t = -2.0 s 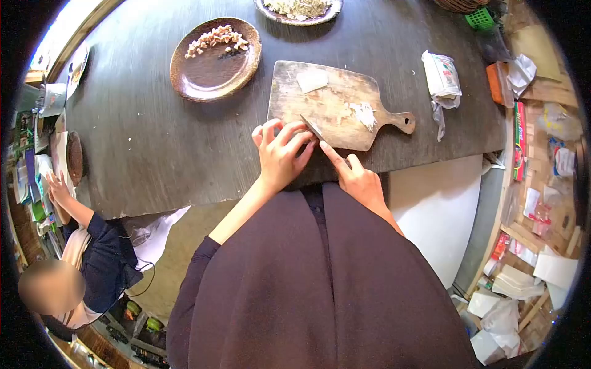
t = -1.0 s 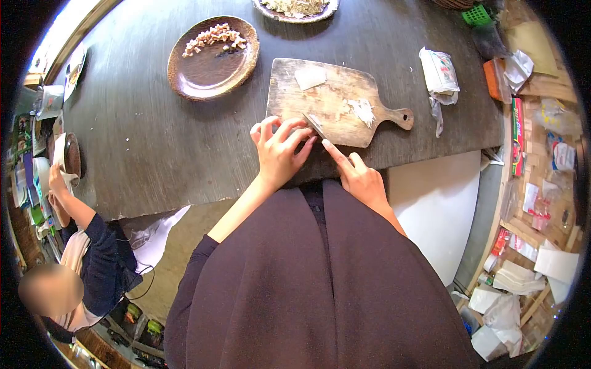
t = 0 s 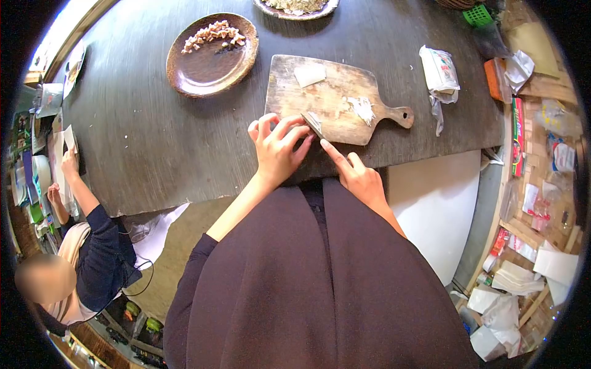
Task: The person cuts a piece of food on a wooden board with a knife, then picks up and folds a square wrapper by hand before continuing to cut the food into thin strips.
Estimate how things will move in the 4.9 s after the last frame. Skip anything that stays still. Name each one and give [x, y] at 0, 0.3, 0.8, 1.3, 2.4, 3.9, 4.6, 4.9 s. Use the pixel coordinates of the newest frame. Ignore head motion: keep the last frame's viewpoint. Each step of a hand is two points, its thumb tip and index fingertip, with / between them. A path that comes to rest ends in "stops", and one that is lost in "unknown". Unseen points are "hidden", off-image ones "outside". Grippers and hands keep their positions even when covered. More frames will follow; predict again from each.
right hand: [345, 168]/[323, 143] [341, 163]/[321, 138] [341, 164]/[320, 137] [341, 167]/[321, 140] [340, 168]/[320, 142] [335, 167]/[319, 141] stops

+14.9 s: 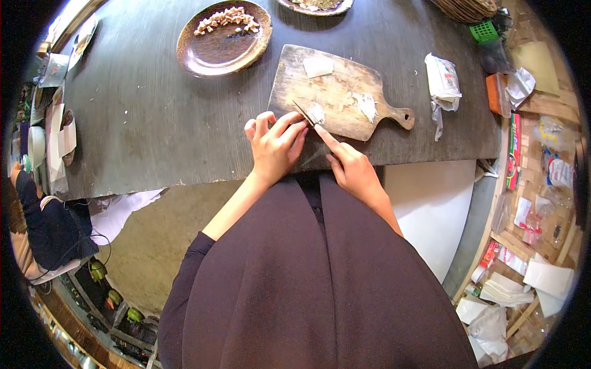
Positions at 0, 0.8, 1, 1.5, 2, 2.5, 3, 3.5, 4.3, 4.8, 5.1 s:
kitchen knife with dark handle: [313, 124] [311, 124] [315, 125] [319, 133] [368, 127] [382, 118] [381, 97] stops
folded white food wrapper: [316, 113] [315, 113] [317, 113] [319, 112] [367, 104] hidden hidden hidden hidden hidden hidden
square white food wrapper: [318, 66] [318, 66] [318, 66] [318, 66] [318, 66] [324, 69] [320, 68] [337, 110] [313, 129] [272, 144] [250, 156]
left hand: [302, 132]/[303, 124] [302, 132]/[303, 123] [303, 132]/[305, 122] [291, 119]/[292, 107] [316, 112]/[319, 98] [321, 75]/[317, 55] [317, 73]/[318, 66] [339, 106]/[335, 101] [304, 134]/[310, 125] [254, 146]/[253, 139] [229, 160]/[225, 155]
right hand: [330, 158]/[322, 128] [326, 158]/[318, 129] [330, 158]/[323, 129] [331, 159]/[341, 119] [370, 149]/[390, 116] [384, 143]/[406, 107] [389, 121]/[400, 88] [353, 122]/[349, 107] [316, 128]/[309, 126] [275, 146]/[269, 141] [249, 160]/[242, 153]

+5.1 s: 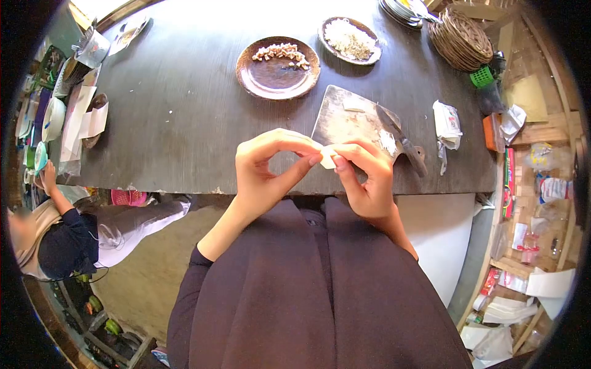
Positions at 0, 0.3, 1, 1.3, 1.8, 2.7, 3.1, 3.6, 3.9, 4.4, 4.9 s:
square white food wrapper: [328, 158] [334, 168] [346, 161] [350, 154] [345, 157] [349, 155] [348, 157] [346, 155] [345, 154] [344, 152] [344, 147]
left hand: [315, 156]/[315, 150] [319, 166]/[316, 157] [335, 164]/[340, 150] [327, 154]/[340, 144] [332, 167]/[343, 151] [336, 155]/[338, 141] [335, 157]/[337, 144] [333, 156]/[336, 145] [334, 156]/[336, 146] [334, 156]/[336, 145] [338, 152]/[336, 141]
right hand: [332, 158]/[327, 152] [337, 165]/[333, 155] [354, 154]/[349, 148] [362, 150]/[356, 147] [353, 151]/[350, 145] [352, 157]/[355, 149] [352, 160]/[354, 151] [350, 160]/[354, 151] [348, 160]/[352, 150] [350, 156]/[352, 149] [350, 151]/[352, 146]

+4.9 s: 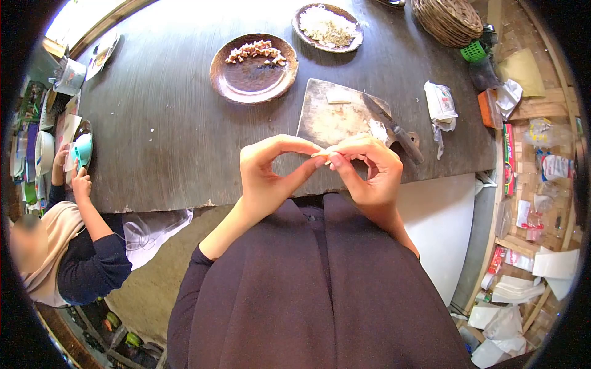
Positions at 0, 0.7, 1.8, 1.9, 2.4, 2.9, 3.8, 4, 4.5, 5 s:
kitchen knife with dark handle: [393, 126] [393, 126] [393, 126] [393, 126] [393, 126] [393, 126] [391, 125] [391, 126] [402, 135] [359, 150]
square white food wrapper: [324, 154] [337, 147] [334, 141] [334, 141] [331, 140] [328, 138] [331, 136] [332, 136] [333, 136] hidden
left hand: [319, 160]/[314, 149] [333, 153]/[333, 141] [329, 145]/[328, 133] [328, 145]/[328, 133] [324, 145]/[327, 136] [315, 142]/[317, 133] [331, 144]/[328, 140] stops
right hand: [332, 157]/[333, 152] [346, 150]/[346, 146] [341, 144]/[342, 142] [341, 143]/[342, 142] [339, 140]/[344, 140] [336, 139]/[341, 140] [389, 136]/[397, 120] [395, 138]/[404, 124] [400, 139]/[402, 122] [359, 171]/[364, 144]

